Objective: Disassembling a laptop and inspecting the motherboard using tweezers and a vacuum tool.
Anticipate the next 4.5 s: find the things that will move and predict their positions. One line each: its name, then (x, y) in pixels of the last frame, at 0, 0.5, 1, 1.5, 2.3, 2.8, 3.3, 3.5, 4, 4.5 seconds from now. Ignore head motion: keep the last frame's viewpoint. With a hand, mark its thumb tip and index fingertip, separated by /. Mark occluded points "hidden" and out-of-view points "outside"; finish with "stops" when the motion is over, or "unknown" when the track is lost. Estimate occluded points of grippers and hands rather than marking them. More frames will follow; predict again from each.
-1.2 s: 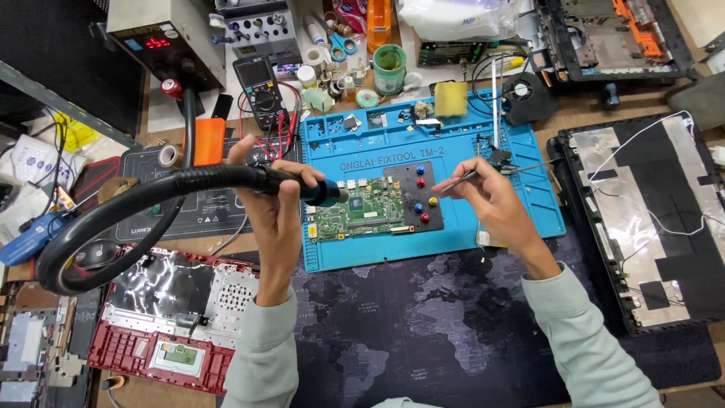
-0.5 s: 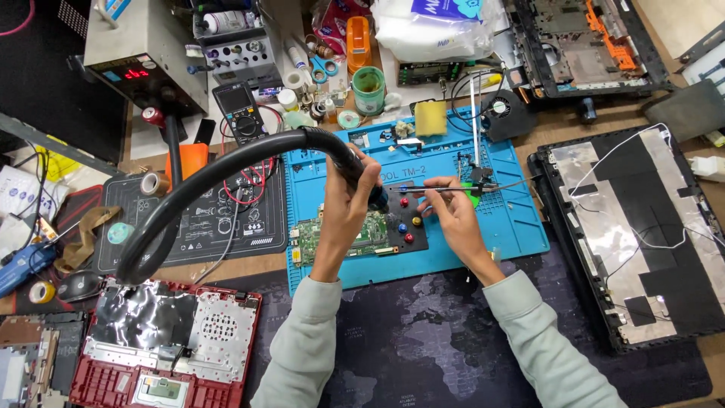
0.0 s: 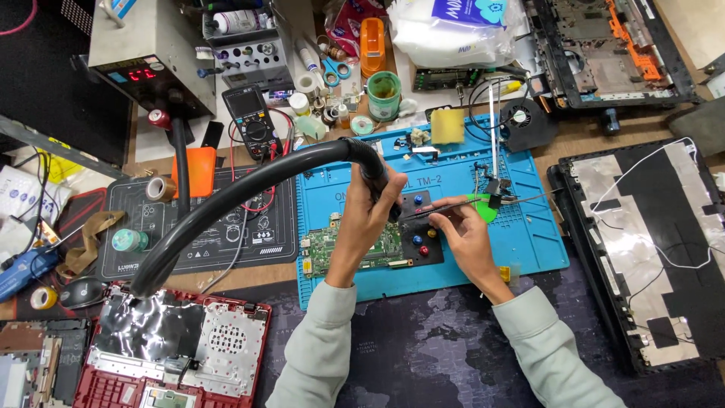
metal tweezers: (445, 207) (467, 208) (451, 200) (442, 206) stops
left hand: (400, 177)/(393, 159) (403, 180)/(394, 153) (407, 182)/(396, 152) (410, 188)/(402, 165) (406, 186)/(400, 168) (407, 187)/(401, 170) (410, 188)/(402, 161) (411, 188)/(396, 148) (401, 182)/(395, 159) (401, 182)/(395, 176)
right hand: (434, 213)/(431, 204) (464, 213)/(464, 205) (443, 203)/(444, 195) (435, 208)/(435, 202) (424, 216)/(422, 210) (424, 216)/(423, 209) (423, 216)/(422, 209) (425, 217)/(424, 210) (432, 210)/(432, 205) (433, 211)/(434, 205)

